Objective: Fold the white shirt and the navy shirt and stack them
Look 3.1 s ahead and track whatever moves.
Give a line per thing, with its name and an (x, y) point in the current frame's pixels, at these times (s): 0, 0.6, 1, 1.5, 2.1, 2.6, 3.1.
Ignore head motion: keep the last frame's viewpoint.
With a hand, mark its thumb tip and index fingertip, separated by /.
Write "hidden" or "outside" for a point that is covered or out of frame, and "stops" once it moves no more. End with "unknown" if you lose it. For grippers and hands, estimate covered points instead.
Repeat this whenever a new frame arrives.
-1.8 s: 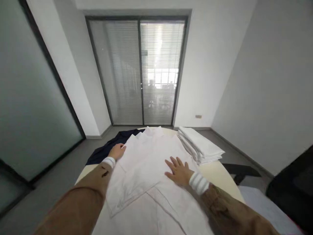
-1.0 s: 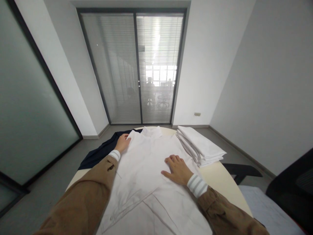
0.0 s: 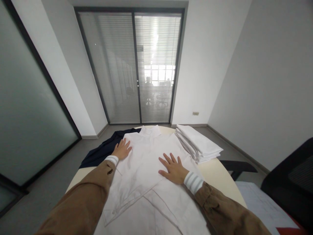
left hand: (131, 147)/(130, 143) (139, 168)/(133, 170) (135, 165)/(137, 162) (134, 161)/(137, 153) (134, 161)/(137, 152) (131, 160)/(136, 150) (135, 161)/(137, 157)
right hand: (159, 172)/(159, 159) (173, 187)/(180, 187) (171, 181)/(170, 177) (171, 180)/(165, 174) (172, 176)/(169, 173) (172, 176)/(168, 169) (178, 170)/(173, 157)

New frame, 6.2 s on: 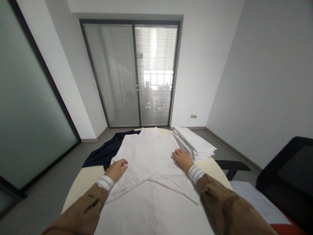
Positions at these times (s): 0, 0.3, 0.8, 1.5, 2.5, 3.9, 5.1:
white long-sleeved shirt: (151, 175) (151, 176) (151, 175) (151, 174) (147, 165) (147, 165) (148, 168)
left hand: (126, 166)/(127, 165) (126, 167)/(127, 165) (115, 178)/(114, 173) (154, 165)/(153, 155) (152, 160)/(150, 153) (152, 160)/(149, 153) (150, 160)/(147, 153)
right hand: (176, 156)/(174, 156) (177, 156)/(176, 156) (160, 165)/(162, 155) (164, 160)/(169, 152) (154, 135)/(156, 128) (148, 134)/(147, 133) (143, 143)/(144, 140)

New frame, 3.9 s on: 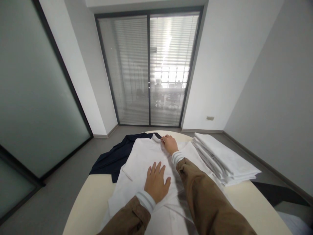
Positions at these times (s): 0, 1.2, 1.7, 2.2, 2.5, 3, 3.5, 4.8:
white long-sleeved shirt: (161, 183) (163, 186) (164, 189) (167, 192) (167, 192) (164, 192) (163, 192) (173, 191)
left hand: (169, 178)/(165, 167) (167, 178)/(162, 167) (131, 163)/(127, 162) (149, 163)/(149, 156) (158, 167)/(159, 162) (136, 158)/(137, 158) (132, 160)/(136, 161) (165, 170)/(164, 163)
right hand: (162, 141)/(161, 140) (157, 153)/(158, 147) (157, 154)/(158, 148) (158, 155)/(155, 149) (160, 152)/(156, 150) (152, 153)/(153, 153) (151, 154)/(153, 153) (167, 153)/(164, 146)

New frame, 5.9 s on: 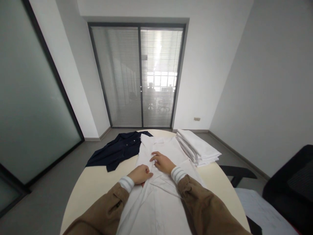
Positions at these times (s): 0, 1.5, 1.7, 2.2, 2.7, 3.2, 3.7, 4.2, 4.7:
left hand: (153, 176)/(149, 177) (141, 196)/(150, 196) (141, 202)/(150, 200) (152, 205)/(152, 201) (152, 206)/(152, 202) (152, 202)/(152, 199) (151, 203)/(153, 200) (154, 217)/(154, 212) outside
right hand: (157, 164)/(150, 162) (156, 164)/(150, 160) (156, 164)/(150, 160) (157, 164)/(151, 160) (157, 164)/(150, 159) (156, 164)/(150, 156) (156, 164)/(149, 159) stops

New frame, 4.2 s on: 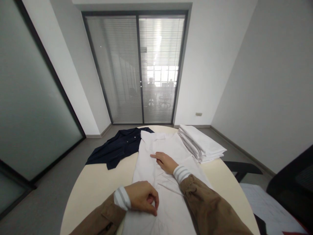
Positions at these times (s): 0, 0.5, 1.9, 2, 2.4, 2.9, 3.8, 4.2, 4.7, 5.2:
white long-sleeved shirt: (159, 175) (160, 176) (160, 176) (160, 175) (160, 175) (154, 168) (156, 170) (155, 170) (154, 168) (153, 168)
left hand: (157, 217)/(157, 211) outside (161, 222)/(164, 219) (157, 186)/(158, 185) (139, 154)/(138, 151) (138, 153)/(138, 155) (134, 157)/(138, 154) (136, 156)/(138, 153) (135, 154)/(138, 152) (138, 156)/(141, 151)
right hand: (158, 160)/(150, 156) (158, 160)/(150, 156) (158, 160)/(151, 155) (158, 160)/(150, 154) (157, 152)/(152, 146) (141, 135)/(145, 135) (141, 143)/(142, 137) (146, 140)/(145, 136) (149, 133)/(149, 134) (141, 138)/(140, 134)

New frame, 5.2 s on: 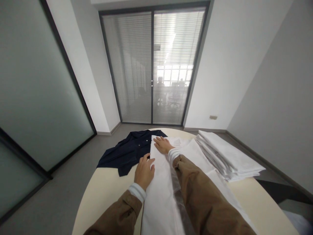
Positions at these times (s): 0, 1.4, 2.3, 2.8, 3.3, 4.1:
white long-sleeved shirt: (169, 181) (178, 192) (175, 192) (175, 194) (175, 197) (177, 204)
left hand: (152, 166)/(155, 160) (174, 199)/(172, 175) (175, 200)/(173, 175) (174, 199)/(173, 175) (174, 198)/(173, 176) (170, 195)/(181, 187)
right hand: (155, 143)/(153, 138) (208, 163)/(207, 161) (179, 164)/(176, 154) (179, 183)/(177, 167) (178, 188)/(172, 171) outside/(180, 205)

